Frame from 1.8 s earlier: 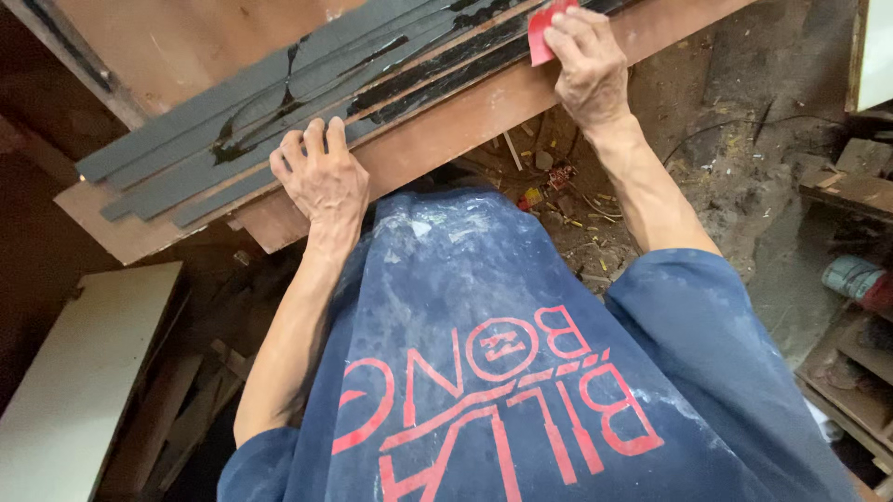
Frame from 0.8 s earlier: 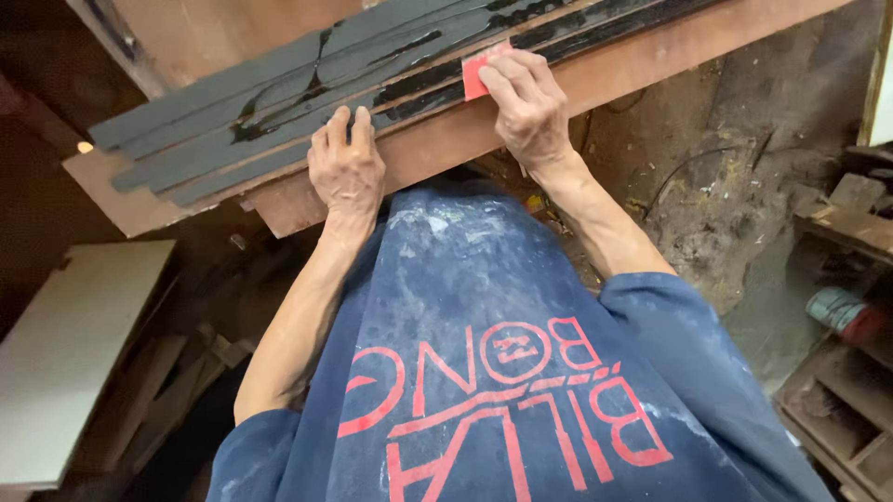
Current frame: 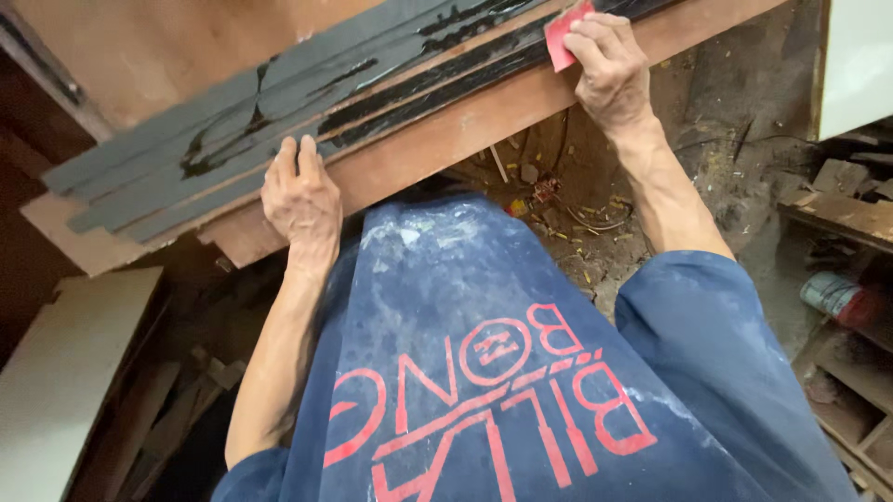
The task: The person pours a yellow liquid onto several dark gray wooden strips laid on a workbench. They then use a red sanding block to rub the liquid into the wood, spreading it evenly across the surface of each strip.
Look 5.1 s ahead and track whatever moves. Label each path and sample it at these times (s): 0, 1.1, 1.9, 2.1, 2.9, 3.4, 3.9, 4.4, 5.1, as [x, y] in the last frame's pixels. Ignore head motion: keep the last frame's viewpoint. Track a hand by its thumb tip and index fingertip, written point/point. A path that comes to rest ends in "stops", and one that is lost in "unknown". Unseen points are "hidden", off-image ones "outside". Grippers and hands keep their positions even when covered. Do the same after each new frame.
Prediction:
red square spreader pad: [565, 36] [553, 6] hidden hidden [393, 111] [359, 114] [382, 130] [394, 117] [344, 124]
narrow dark gray strip: [426, 102] [428, 88] [519, 74] [502, 90] [442, 100] [414, 102] [454, 86] [449, 98] [411, 102]
left hand: [314, 157]/[305, 141] [313, 143]/[305, 125] [340, 156]/[332, 140] [347, 163]/[340, 146] [347, 154]/[336, 137] [338, 147]/[322, 127] [319, 151]/[316, 131] [326, 165]/[320, 157] [316, 181]/[291, 154]
right hand: [596, 34]/[578, 28] [536, 31]/[529, 40] unknown

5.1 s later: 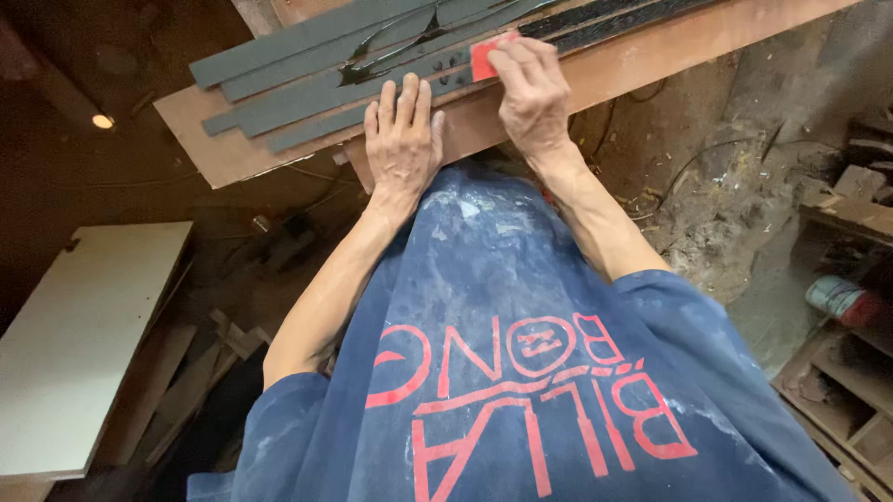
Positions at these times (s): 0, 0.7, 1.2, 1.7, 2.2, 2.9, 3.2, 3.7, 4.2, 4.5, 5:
red square spreader pad: [491, 57] [535, 21] [521, 90] [548, 78] [592, 79] [650, 56] [679, 44] [677, 46] [674, 64] [576, 76] [565, 87]
narrow dark gray strip: [565, 43] [465, 74] [516, 73] [552, 60] [649, 41] [734, 46] [724, 48] [763, 47] [654, 62] [574, 86] [567, 81]
left hand: [439, 119]/[423, 85] [435, 132]/[431, 93] [435, 125]/[437, 94] [449, 121]/[445, 87] [464, 104]/[453, 82] [493, 100]/[484, 88] [500, 108]/[500, 88] [499, 112]/[500, 99] [495, 108]/[504, 93] [489, 113]/[498, 91] [490, 107]/[494, 86]
right hand: [512, 71]/[498, 59] [543, 55]/[537, 30] [538, 94]/[529, 86] [553, 99]/[546, 86] [603, 90]/[596, 79] [661, 57]/[651, 52] [691, 48]/[677, 46] [688, 53]/[674, 49] [695, 57]/[689, 61] [601, 79]/[589, 66] [580, 87]/[563, 70]

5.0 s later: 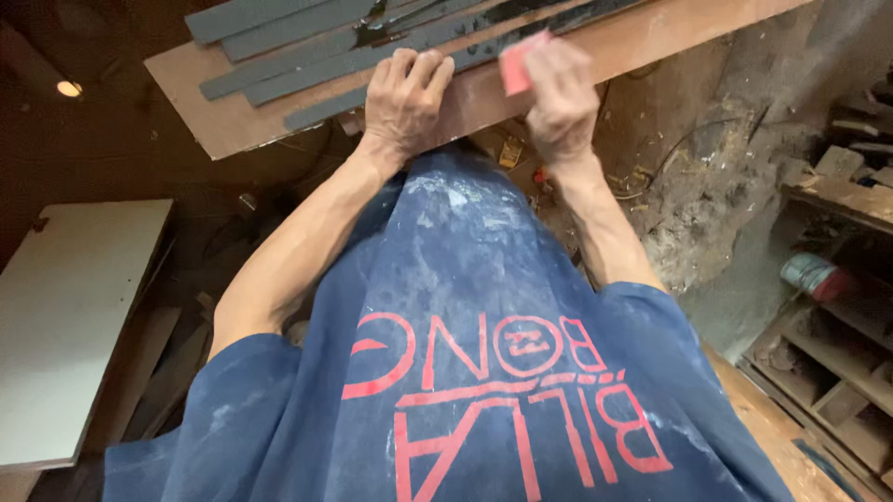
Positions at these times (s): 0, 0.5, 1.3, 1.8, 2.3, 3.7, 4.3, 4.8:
red square spreader pad: [523, 64] [572, 36] outside outside outside [561, 14] [567, 9] outside
narrow dark gray strip: [488, 50] [514, 31] outside outside stops
left hand: [439, 77]/[444, 53] [431, 75]/[436, 50] [429, 55]/[432, 38] outside unknown
right hand: [539, 66]/[522, 44] [602, 39]/[588, 16] outside outside outside [574, 25]/[566, 17] [582, 21]/[575, 10] outside

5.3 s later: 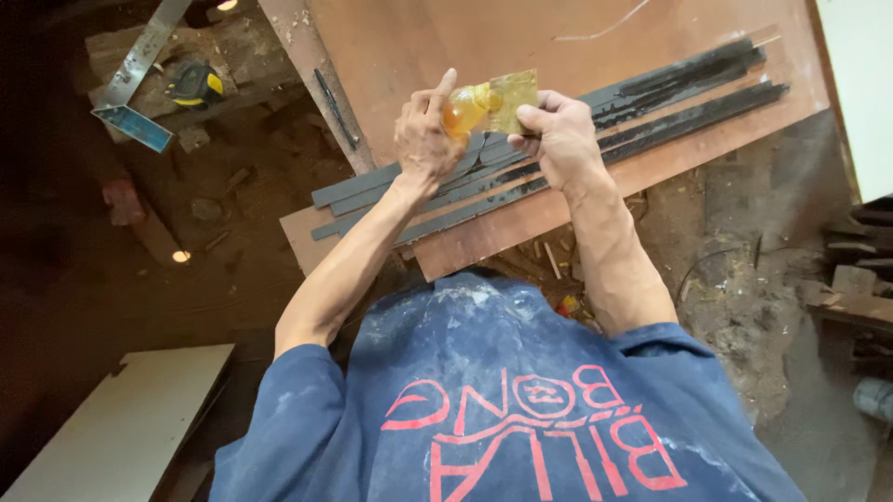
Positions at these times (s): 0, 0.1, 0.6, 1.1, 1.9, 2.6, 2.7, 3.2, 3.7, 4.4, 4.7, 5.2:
red square spreader pad: [512, 102] [507, 109] [631, 36] [551, 149] [488, 180] [483, 180] [477, 186] [465, 199] [439, 203] [483, 169] [482, 189] [462, 211]
plastic bottle with red label: [460, 112] [462, 110] [444, 79] hidden hidden hidden hidden hidden hidden hidden hidden hidden
narrow dark gray strip: [600, 156] [600, 156] [600, 156] [600, 156] [500, 147] [506, 146] [507, 147] [509, 150] [495, 152] [503, 155] [513, 160] [489, 168]
left hand: [459, 132]/[450, 72] [463, 130]/[449, 68] [470, 104]/[422, 50] [411, 158]/[398, 132] [404, 206]/[409, 192] [406, 207]/[415, 192] [411, 205]/[419, 191] [437, 199]/[437, 189] [408, 199]/[410, 181] [397, 214]/[395, 191] [415, 216]/[415, 194] [417, 214]/[415, 195]
right hand: [524, 103]/[516, 103] [521, 106]/[513, 106] [675, 6]/[652, 1] [555, 141]/[552, 135] [502, 186]/[492, 174] [495, 191]/[488, 181] [487, 197]/[480, 186] [482, 207]/[473, 197] [453, 201]/[450, 194] [495, 181]/[489, 175] [494, 200]/[486, 188] [473, 212]/[472, 205]

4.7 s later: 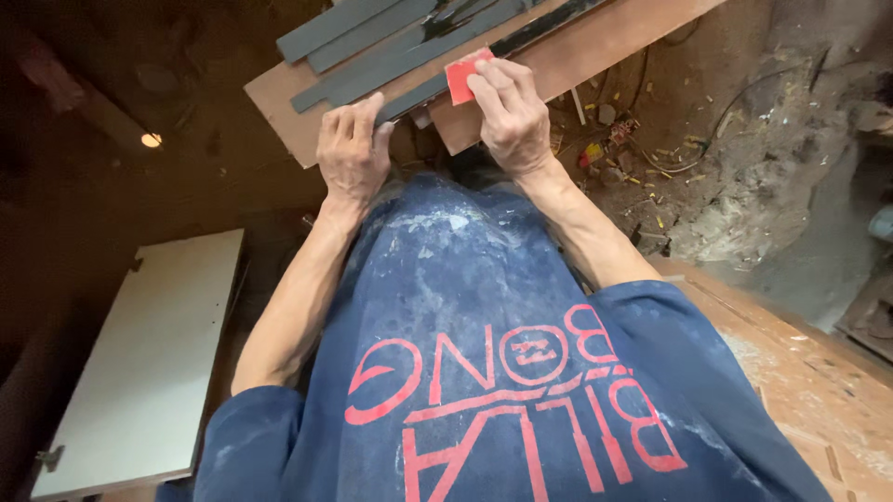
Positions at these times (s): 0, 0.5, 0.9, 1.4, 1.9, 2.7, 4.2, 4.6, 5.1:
red square spreader pad: [469, 75] [446, 109] [483, 35] [432, 113] [426, 116] [476, 61] [503, 92] [555, 55] [634, 16]
narrow dark gray strip: [509, 45] [481, 55] [496, 40] [487, 53] [495, 58] [495, 56] [479, 79] [513, 65] [533, 53]
left hand: [386, 124]/[379, 97] [388, 120]/[380, 96] [385, 118]/[370, 94] [385, 118]/[374, 90] [387, 121]/[369, 83] [397, 110]/[357, 70] [391, 120]/[354, 85] [386, 121]/[346, 87] [370, 124]/[332, 97]
right hand: [487, 90]/[475, 74] [461, 108]/[457, 99] [499, 52]/[489, 36] [441, 115]/[434, 107] [440, 125]/[429, 115] [490, 84]/[482, 69] [518, 94]/[512, 89] [564, 77]/[559, 69] [650, 28]/[638, 13]

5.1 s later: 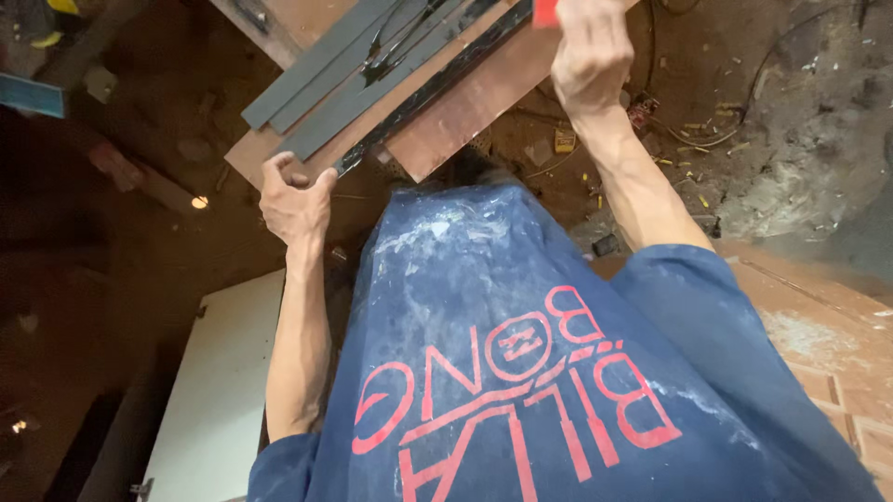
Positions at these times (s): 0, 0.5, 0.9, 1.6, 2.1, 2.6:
red square spreader pad: [547, 11] [432, 72] [363, 129] outside [552, 19] outside
narrow dark gray strip: [446, 78] [468, 59] [420, 91] [526, 21] [523, 23] outside
left hand: [328, 175]/[290, 159] [339, 169]/[305, 161] [338, 165]/[312, 169] [479, 76]/[479, 35] [480, 68]/[483, 28] [486, 72]/[486, 32]
right hand: [567, 18]/[552, 7] [452, 77]/[452, 79] [379, 135]/[376, 130] [607, 11]/outside [563, 40]/[556, 34] outside

